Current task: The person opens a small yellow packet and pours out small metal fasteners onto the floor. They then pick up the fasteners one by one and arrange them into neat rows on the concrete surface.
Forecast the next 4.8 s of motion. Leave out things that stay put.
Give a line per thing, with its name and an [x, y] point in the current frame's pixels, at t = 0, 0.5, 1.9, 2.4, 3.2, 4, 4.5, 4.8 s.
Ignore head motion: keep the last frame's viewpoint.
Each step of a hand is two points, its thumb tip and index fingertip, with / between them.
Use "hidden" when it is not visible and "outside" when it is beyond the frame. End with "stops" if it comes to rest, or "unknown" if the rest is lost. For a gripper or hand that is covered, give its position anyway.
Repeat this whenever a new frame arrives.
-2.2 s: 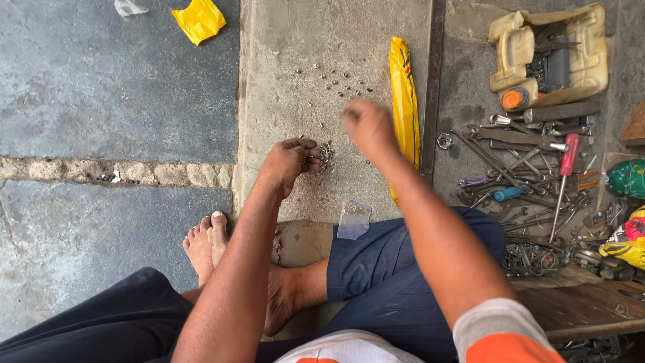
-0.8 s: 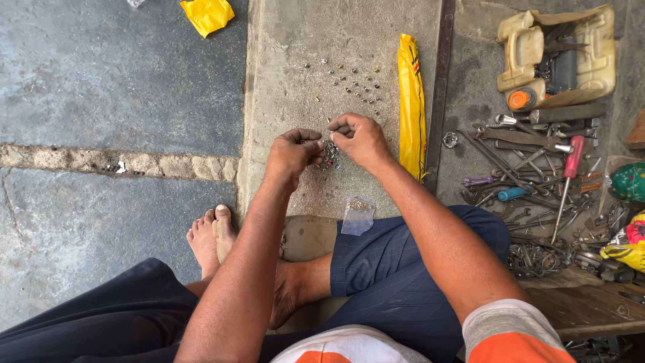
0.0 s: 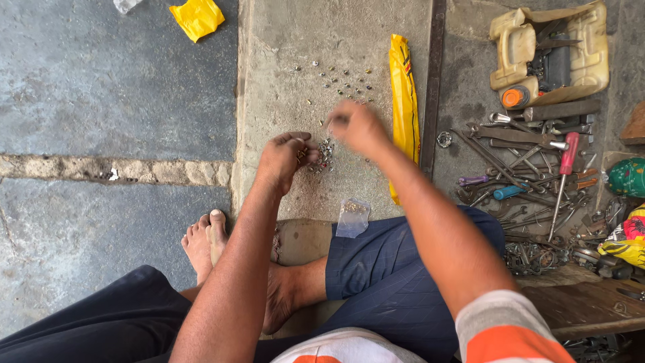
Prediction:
handful of small metal fasteners: [301, 154] [297, 155] [295, 150] [306, 157] [308, 161] [310, 162] [306, 160] [286, 156]
small metal fastener: [329, 123] [357, 72] stops
small metal fastener: [367, 162] [367, 162] [367, 162] [368, 161] [323, 149] [319, 147] [340, 132] [371, 79]
left hand: [299, 142]/[308, 136] [296, 135]/[297, 139] [298, 137]/[298, 134] [311, 145]/[309, 143] [318, 145]/[318, 152] [316, 143]/[317, 152] [304, 143]/[316, 145] [278, 140]/[279, 138]
right hand: [333, 128]/[332, 123] [352, 71]/[355, 59] [347, 277]/[336, 256] [370, 168]/[371, 161] [326, 150]/[322, 145] [323, 150]/[325, 146] [341, 134]/[341, 128] [372, 81]/[375, 77]

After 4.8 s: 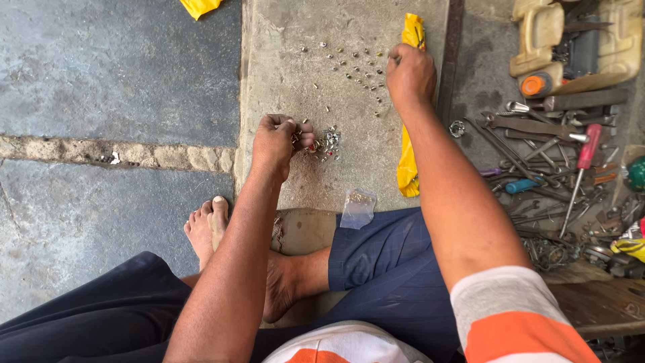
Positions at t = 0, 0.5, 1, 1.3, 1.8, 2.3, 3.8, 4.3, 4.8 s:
handful of small metal fasteners: [296, 139] [302, 138] [309, 138] [319, 145] [317, 144] [304, 141] [310, 132] [307, 136] [307, 138]
small metal fastener: hidden [334, 126] [336, 120] [330, 128] [323, 128] [392, 68] stops
small metal fastener: hidden hidden hidden hidden hidden hidden [329, 131] [339, 120] [348, 116]
left hand: [288, 122]/[290, 120] [297, 120]/[303, 118] [312, 124]/[312, 121] [325, 125]/[324, 133] [313, 119]/[322, 131] [296, 124]/[303, 124] [327, 131]/[326, 124] [321, 130]/[319, 123] [317, 129]/[315, 122]
right hand: [390, 62]/[393, 58] [338, 128]/[339, 121] [340, 126]/[340, 116] [335, 125]/[332, 121] [327, 133]/[329, 125] [392, 72]/[397, 68] [335, 129]/[331, 126] [343, 122]/[341, 118] [359, 113]/[356, 104]

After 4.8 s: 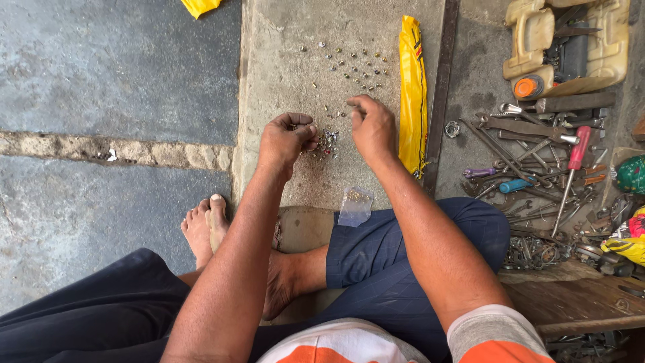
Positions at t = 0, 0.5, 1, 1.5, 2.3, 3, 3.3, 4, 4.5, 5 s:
small metal fastener: [343, 114] [343, 111] [318, 126] [318, 127] [388, 83] stops
small metal fastener: hidden hidden hidden hidden hidden [321, 127] [320, 131] [387, 92] stops
small metal fastener: hidden hidden hidden hidden hidden hidden hidden hidden [330, 112] [309, 121]
left hand: [312, 126]/[310, 120] [311, 128]/[310, 121] [314, 127]/[311, 120] [314, 126]/[316, 119] [300, 120]/[304, 118] [319, 129]/[315, 124] [319, 133]/[316, 128] [301, 125]/[302, 121] [302, 120]/[303, 121] [306, 119]/[306, 127]
right hand: [353, 112]/[350, 103] [343, 116]/[349, 113] [323, 124]/[321, 119] [325, 131]/[324, 124] [346, 113]/[344, 102] [325, 128]/[324, 123] [326, 134]/[326, 128] [386, 93]/[390, 89] [331, 120]/[335, 114] [311, 123]/[310, 118]

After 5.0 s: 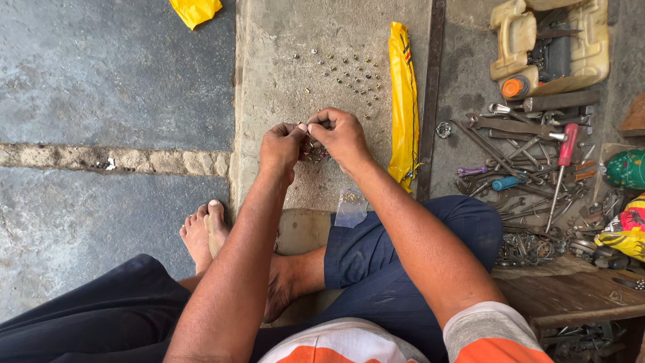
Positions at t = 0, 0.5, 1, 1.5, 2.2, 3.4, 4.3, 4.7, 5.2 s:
small metal fastener: [305, 126] [310, 131] [378, 107] stops
small metal fastener: hidden hidden hidden [325, 132] [302, 126] [364, 103] stops
small metal fastener: hidden hidden hidden hidden hidden [332, 138] [306, 128] [314, 129] [352, 104]
left hand: [303, 125]/[303, 133] [303, 124]/[312, 136] [290, 121]/[293, 126] [298, 126]/[299, 123] [300, 124]/[301, 133] [302, 128]/[309, 128] [301, 122]/[304, 132] [298, 127]/[309, 132] [290, 126]/[293, 125]
right hand: [308, 128]/[307, 124] [316, 137]/[318, 131] [380, 107]/[384, 104] [326, 134]/[331, 130] [308, 131]/[309, 127] [334, 137]/[340, 135] [310, 131]/[311, 128] [319, 129]/[321, 124] [348, 114]/[350, 107]

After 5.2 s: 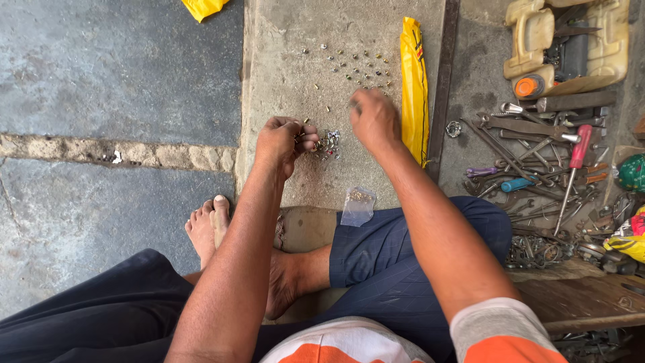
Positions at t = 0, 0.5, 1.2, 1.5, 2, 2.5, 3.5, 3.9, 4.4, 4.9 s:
small metal fastener: hidden [335, 135] [321, 128] [318, 131] [316, 135] [354, 91] stops
small metal fastener: hidden hidden hidden hidden hidden hidden [318, 127] [314, 128] [344, 85] [342, 85]
left hand: [293, 124]/[296, 122] [312, 128]/[311, 131] [315, 132]/[316, 133] [318, 132]/[319, 133] [310, 134]/[319, 136] [291, 124]/[295, 123] [314, 126]/[314, 130] [303, 122]/[312, 131] [294, 117]/[298, 122] [293, 122]/[294, 120]
right hand: [351, 113]/[353, 105] [341, 135]/[342, 131] [326, 128]/[323, 122] [324, 130]/[322, 124] [323, 142]/[325, 134] [351, 98]/[356, 85] [320, 127]/[320, 122] [319, 132]/[321, 126] [345, 90]/[351, 84] [325, 135]/[328, 129]

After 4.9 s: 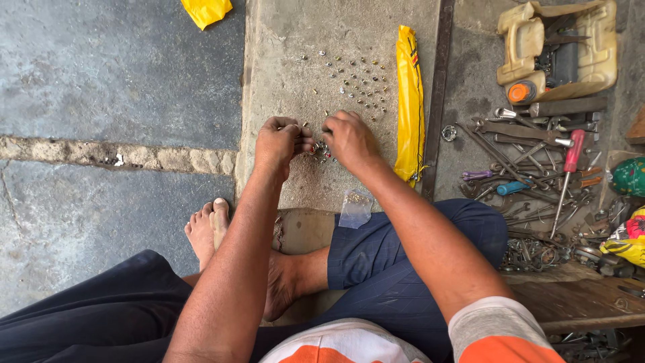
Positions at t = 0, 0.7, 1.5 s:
left hand: [294, 124]/[295, 123] [310, 128]/[312, 128] [307, 128]/[305, 127]

